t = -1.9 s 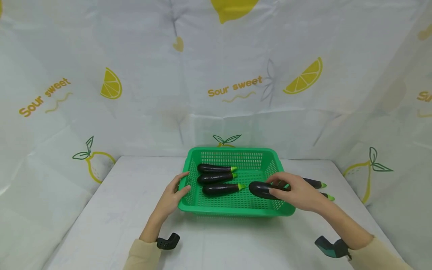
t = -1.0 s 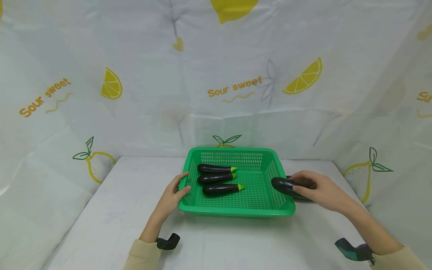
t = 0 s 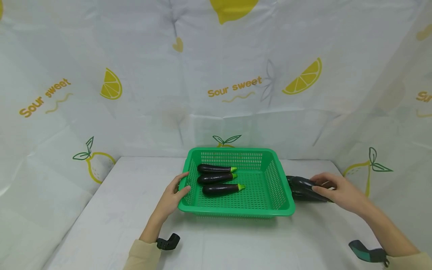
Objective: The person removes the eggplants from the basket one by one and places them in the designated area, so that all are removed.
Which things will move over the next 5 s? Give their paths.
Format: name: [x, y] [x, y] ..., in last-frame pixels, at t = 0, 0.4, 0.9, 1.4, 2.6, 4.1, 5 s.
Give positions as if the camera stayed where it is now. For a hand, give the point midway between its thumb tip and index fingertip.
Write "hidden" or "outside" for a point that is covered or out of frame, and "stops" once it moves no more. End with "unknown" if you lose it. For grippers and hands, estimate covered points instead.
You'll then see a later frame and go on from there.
dark purple eggplant: [309, 186] [311, 195] [313, 202] [311, 205] [318, 203] stops
right hand: [316, 185] [315, 192] [312, 199] [312, 203] [304, 191] [288, 189] [288, 189]

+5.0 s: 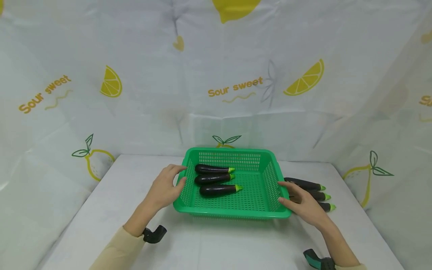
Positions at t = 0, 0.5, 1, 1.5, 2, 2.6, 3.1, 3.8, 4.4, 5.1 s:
left hand: [191, 174] [210, 179] [223, 181] [228, 183] [229, 187] [231, 190] [231, 194] [231, 193] [228, 192] [225, 190]

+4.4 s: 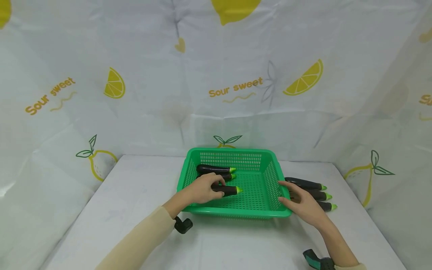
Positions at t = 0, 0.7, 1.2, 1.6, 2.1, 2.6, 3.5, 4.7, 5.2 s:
dark purple eggplant: [220, 190] [219, 188] [214, 181] [204, 177] [195, 169] [183, 163] [167, 160] [165, 175] [166, 177]
left hand: [229, 192] [225, 189] [219, 184] [209, 178] [200, 170] [188, 163] [170, 160] [170, 175] [172, 176]

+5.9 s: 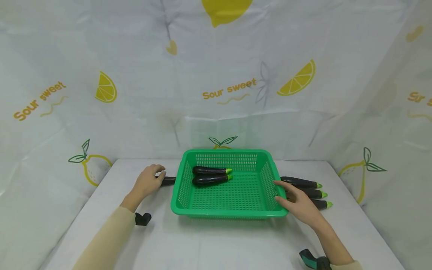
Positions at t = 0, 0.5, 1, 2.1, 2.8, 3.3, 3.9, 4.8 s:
left hand: [168, 172] [172, 164] [186, 156] [213, 151] [220, 160] [222, 167] [224, 174] [223, 181]

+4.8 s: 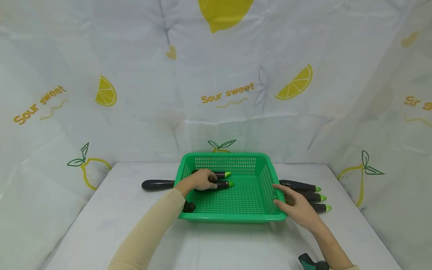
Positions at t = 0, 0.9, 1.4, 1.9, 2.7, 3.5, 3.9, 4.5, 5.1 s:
dark purple eggplant: [213, 184] [213, 184] [214, 181] [212, 176] [203, 171] [185, 170] [174, 170] [158, 170] [154, 177]
left hand: [222, 184] [226, 184] [226, 181] [223, 177] [212, 173] [192, 172] [180, 171] [163, 171] [158, 177]

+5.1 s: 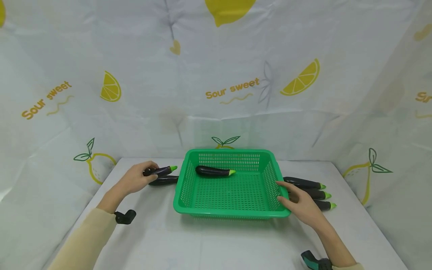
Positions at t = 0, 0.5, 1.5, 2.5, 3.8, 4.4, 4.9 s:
dark purple eggplant: [158, 173] [162, 181] [164, 187] stops
left hand: [162, 173] [167, 182] [173, 189] [173, 176] [200, 155] [217, 151] [223, 154]

